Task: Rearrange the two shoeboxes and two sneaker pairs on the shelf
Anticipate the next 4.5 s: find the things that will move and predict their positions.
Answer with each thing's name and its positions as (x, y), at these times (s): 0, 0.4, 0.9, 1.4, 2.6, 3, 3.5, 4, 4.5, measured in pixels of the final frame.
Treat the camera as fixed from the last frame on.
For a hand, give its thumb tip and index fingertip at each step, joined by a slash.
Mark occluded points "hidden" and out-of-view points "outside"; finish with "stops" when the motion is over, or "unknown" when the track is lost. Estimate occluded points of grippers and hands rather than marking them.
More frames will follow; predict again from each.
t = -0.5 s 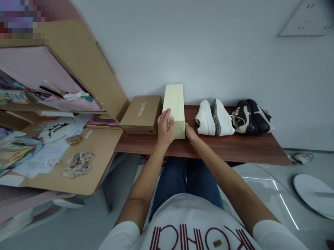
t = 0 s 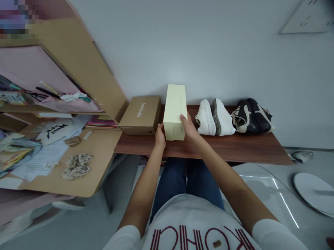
pale yellow shoebox: (175, 111) (179, 111) (183, 107) (178, 108) (176, 114) stops
right hand: (181, 115)/(184, 107) (189, 115)/(188, 107) (201, 117)/(202, 110) unknown

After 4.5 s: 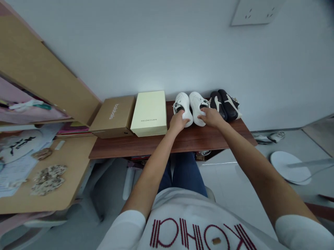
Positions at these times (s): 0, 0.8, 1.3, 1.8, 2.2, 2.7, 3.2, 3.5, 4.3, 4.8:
white sneaker: (182, 108) (177, 108) (176, 109) (176, 112) stops
left hand: (189, 121)/(185, 115) (183, 121)/(182, 117) (182, 122)/(181, 117) (198, 116)/(196, 110) (216, 124)/(214, 113) (218, 124)/(214, 117) (220, 121)/(220, 117) (220, 121)/(222, 117) (219, 117)/(220, 116) (218, 117)/(219, 115)
right hand: (199, 118)/(200, 111) (191, 118)/(192, 116) (190, 120)/(191, 118) (205, 111)/(205, 108) (234, 115)/(236, 111) (230, 120)/(234, 114) (233, 119)/(234, 110) (235, 119)/(235, 110) (230, 119)/(228, 113) (228, 119)/(226, 113)

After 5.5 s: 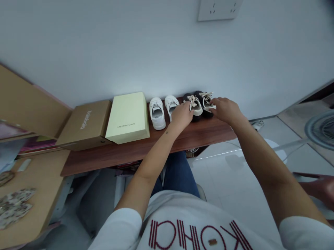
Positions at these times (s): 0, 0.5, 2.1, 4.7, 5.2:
brown cardboard shoebox: (85, 124) (85, 124) (76, 134) (82, 126) (82, 126)
black sneaker with cream stripe: (206, 103) (206, 103) (206, 103) (206, 103) (212, 97)
left hand: (192, 111)/(190, 106) (157, 153)/(159, 155) (31, 146)/(50, 132) (159, 130)/(152, 124) (201, 107)/(199, 107)
right hand: (210, 110)/(210, 105) (189, 148)/(188, 147) unknown

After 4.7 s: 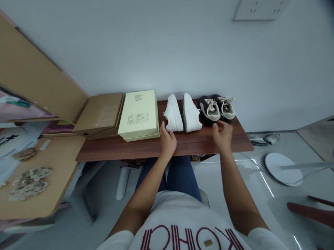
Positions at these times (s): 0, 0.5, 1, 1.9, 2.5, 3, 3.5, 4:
pale yellow shoebox: (139, 115) (139, 115) (139, 115) (139, 115) (136, 114) (150, 113) stops
white sneaker: (174, 114) (174, 114) (174, 114) (178, 106) (173, 112) stops
white sneaker: (191, 114) (191, 114) (191, 114) (192, 107) (191, 112) stops
black sneaker with cream stripe: (225, 108) (232, 103) (232, 110) stops
left hand: (173, 130)/(166, 122) (219, 112)/(216, 111) (217, 129)/(212, 117) (185, 120)/(180, 110) (122, 135)/(118, 131) (138, 128)/(134, 124) (78, 142)/(74, 139) (69, 126)/(83, 124)
right hand: (214, 124)/(218, 122) (241, 111)/(241, 112) (243, 120)/(250, 119) (186, 131)/(192, 115) (151, 129)/(157, 117) (155, 130)/(165, 118) (117, 142)/(121, 133) (110, 121)/(128, 117)

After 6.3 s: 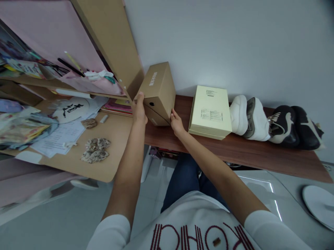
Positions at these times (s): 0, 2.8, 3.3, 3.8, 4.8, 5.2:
brown cardboard shoebox: (158, 93) (162, 100) (163, 102) stops
left hand: (140, 92)/(144, 92) (143, 100)/(139, 97) (146, 104)/(142, 100) (144, 103)/(139, 98) (194, 111)/(192, 106) (186, 113)/(191, 118)
right hand: (170, 111)/(171, 109) (176, 105)/(171, 109) unknown

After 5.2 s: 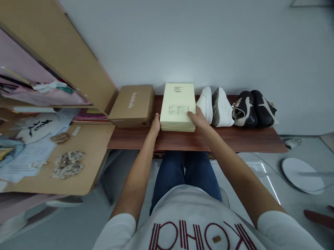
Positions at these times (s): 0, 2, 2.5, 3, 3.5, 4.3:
pale yellow shoebox: (178, 106) (174, 99) (182, 98) (175, 95) (173, 104) (171, 106)
left hand: (158, 113)/(164, 116) (158, 107)/(169, 106) (165, 111)/(166, 112) (160, 106)/(155, 102) (160, 112)/(155, 108) (159, 115)/(153, 110)
right hand: (188, 112)/(191, 104) (182, 102)/(180, 95) (199, 105)/(197, 97) (192, 107)/(186, 106) (189, 114)/(184, 114) unknown

